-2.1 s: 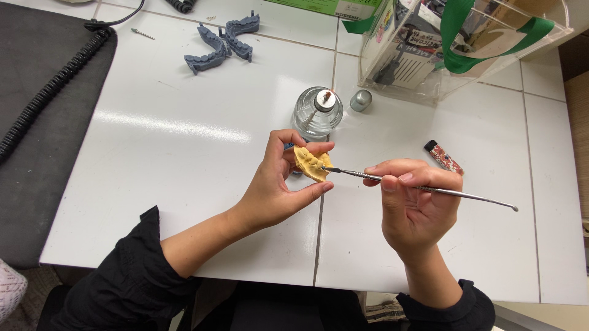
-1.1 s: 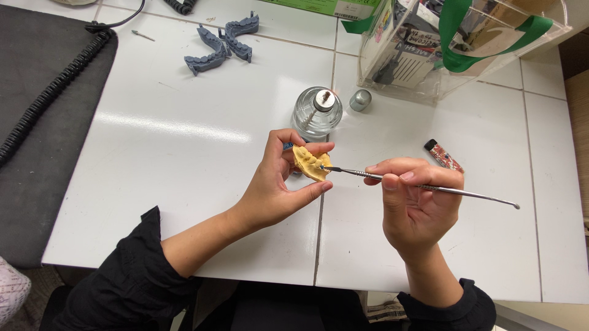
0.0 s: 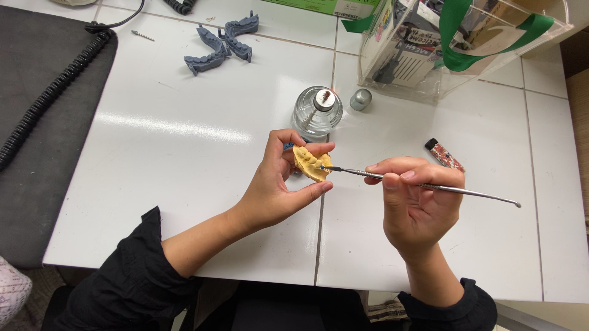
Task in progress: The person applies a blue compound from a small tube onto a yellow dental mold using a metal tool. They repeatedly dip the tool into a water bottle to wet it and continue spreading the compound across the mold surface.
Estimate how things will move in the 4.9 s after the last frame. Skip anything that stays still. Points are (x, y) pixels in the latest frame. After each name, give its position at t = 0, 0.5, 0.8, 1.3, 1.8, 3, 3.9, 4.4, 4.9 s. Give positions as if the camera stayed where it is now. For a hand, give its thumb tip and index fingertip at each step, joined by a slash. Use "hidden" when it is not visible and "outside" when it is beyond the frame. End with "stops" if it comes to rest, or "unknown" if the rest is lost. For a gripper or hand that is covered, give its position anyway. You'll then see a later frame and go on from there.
yellow dental mold: (311, 164) (309, 152) (300, 142) (314, 163) (333, 186) stops
metal wax spatula tool: (421, 185) (405, 112) (394, 113) (418, 116) (433, 209) stops
left hand: (326, 187)/(305, 149) (322, 176)/(307, 132) (294, 156)/(305, 113) (311, 164)/(335, 139) (336, 217)/(350, 164) stops
right hand: (388, 178)/(415, 174) (401, 105)/(405, 106) (382, 102)/(389, 105) (425, 110)/(413, 96) (400, 202)/(408, 209) (389, 202)/(399, 206) (392, 208)/(399, 209) (390, 205)/(399, 206) (388, 203)/(397, 208)

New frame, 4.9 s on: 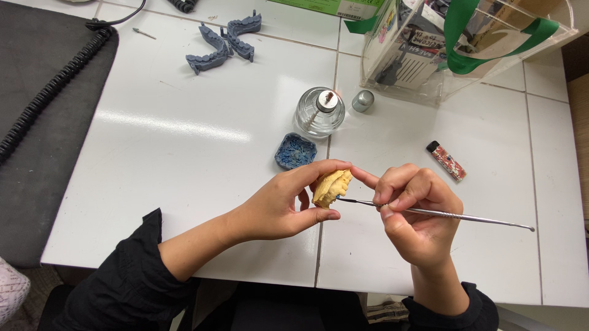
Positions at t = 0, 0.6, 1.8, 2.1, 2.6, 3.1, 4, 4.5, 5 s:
yellow dental mold: (331, 187) (330, 183) (288, 147) (292, 145) (316, 149) (329, 184) (273, 132) (282, 139) (279, 137)
metal wax spatula tool: (435, 213) (444, 178) (394, 117) (394, 118) (425, 119) (422, 179) (377, 143) stops
left hand: (335, 219)/(349, 165) (336, 215)/(344, 160) (315, 154)/(284, 122) (315, 154)/(284, 119) (316, 157)/(323, 127) (319, 177)/(338, 157) (250, 110)/(288, 120) (264, 121)/(298, 130) (260, 119)/(294, 127)
right hand: (389, 205)/(399, 211) (416, 168)/(428, 168) (385, 110)/(381, 98) (384, 110)/(379, 99) (428, 113)/(414, 108) (402, 179)/(432, 158) (359, 142)/(372, 136) stops

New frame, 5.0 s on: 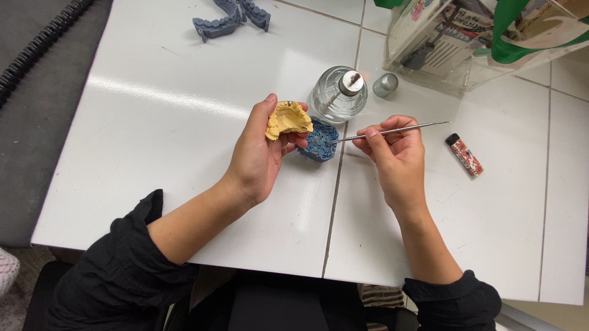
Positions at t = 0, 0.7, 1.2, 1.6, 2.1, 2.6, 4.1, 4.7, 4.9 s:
yellow dental mold: (289, 120) (284, 108) (305, 116) (305, 124) (315, 126) (326, 151) (324, 173) stops
metal wax spatula tool: (388, 131) (420, 110) (418, 109) (416, 107) (407, 104) (447, 137) (434, 173) stops
left hand: (270, 99)/(305, 108) (262, 97)/(298, 99) (290, 106)/(304, 99) (279, 99)/(312, 104) (298, 110)/(320, 105) (319, 129)/(325, 137) (320, 141)/(324, 163) stops
right hand: (371, 131)/(381, 124) (420, 113)/(418, 101) (417, 108)/(414, 93) (415, 107)/(414, 92) (405, 106)/(402, 89) (422, 131)/(438, 130) (391, 169)/(414, 172) stops

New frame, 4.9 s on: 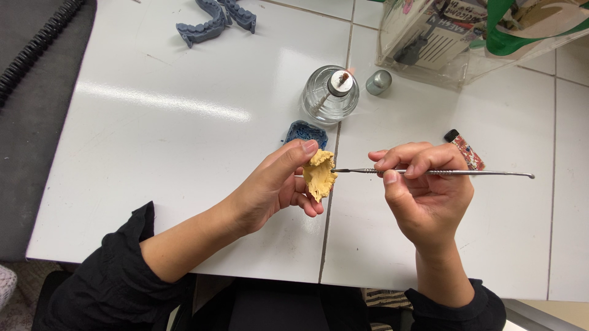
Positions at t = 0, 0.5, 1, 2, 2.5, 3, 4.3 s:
yellow dental mold: (319, 175) (319, 175) (319, 175) (302, 177) (308, 185) (308, 185) (305, 179)
metal wax spatula tool: (433, 172) (431, 172) (435, 172) (424, 185) (418, 195) (418, 199) (429, 128)
left hand: (311, 143)/(321, 165) (310, 144)/(319, 165) (310, 143)/(321, 166) (283, 137)/(313, 180) (292, 145)/(322, 186) (291, 144)/(322, 186) (286, 139)/(313, 179)
right hand: (389, 169)/(412, 172) (388, 169)/(411, 172) (392, 168)/(416, 172) (388, 187)/(415, 187) (373, 195)/(399, 197) (372, 198)/(397, 200) (421, 129)/(425, 117)

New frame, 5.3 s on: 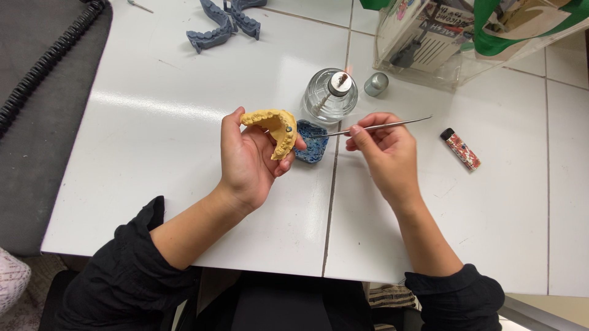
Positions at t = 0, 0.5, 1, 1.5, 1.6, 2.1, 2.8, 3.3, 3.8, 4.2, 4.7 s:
yellow dental mold: (274, 130) (274, 127) (275, 128) (278, 127) (289, 127) (306, 142) (310, 161) stops
metal wax spatula tool: (373, 127) (357, 130) (356, 130) (408, 112) (412, 109) (432, 120) (429, 177) (422, 175) (418, 176) stops
left hand: (240, 108)/(289, 126) (238, 109)/(290, 124) (239, 110)/(290, 125) (244, 104)/(292, 122) (255, 104)/(298, 118) (283, 117)/(318, 129) (292, 128)/(321, 149) (299, 132)/(322, 150) stops
right hand: (357, 128)/(363, 122) (341, 131)/(348, 127) (339, 131)/(347, 127) (389, 110)/(396, 104) (401, 106)/(408, 99) (424, 117)/(415, 112) (388, 171)/(387, 166) (378, 167)/(381, 163) (372, 168)/(377, 164) stops

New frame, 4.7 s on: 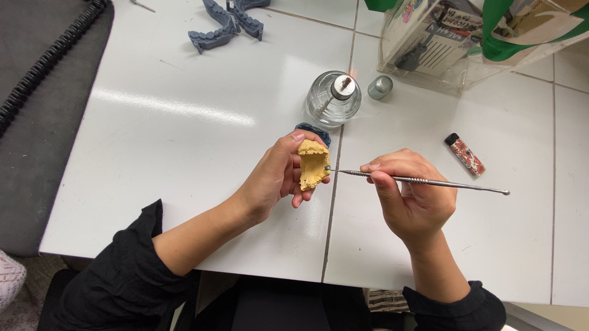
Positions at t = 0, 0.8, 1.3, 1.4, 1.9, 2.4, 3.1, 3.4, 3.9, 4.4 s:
yellow dental mold: (313, 164) (313, 164) (313, 164) (313, 164) (313, 163) (318, 158) (323, 153) (317, 147) (316, 146) (306, 133)
metal wax spatula tool: (419, 180) (418, 179) (417, 179) (418, 179) (421, 178) (432, 113) (414, 110) (407, 111) (403, 108) (418, 107)
left hand: (300, 134)/(322, 152) (300, 134)/(321, 152) (300, 133)/(321, 152) (301, 134)/(321, 152) (302, 134)/(321, 152) (303, 136)/(322, 139) (311, 131)/(327, 135) (303, 127)/(322, 132) (302, 125)/(321, 129) (285, 115)/(316, 114)
right hand: (372, 171)/(378, 167) (372, 169)/(377, 167) (372, 169)/(377, 166) (374, 169)/(378, 167) (382, 168)/(385, 166) (432, 115)/(440, 101) (416, 111)/(413, 97) (407, 112)/(405, 98) (406, 111)/(404, 95) (422, 107)/(419, 96)

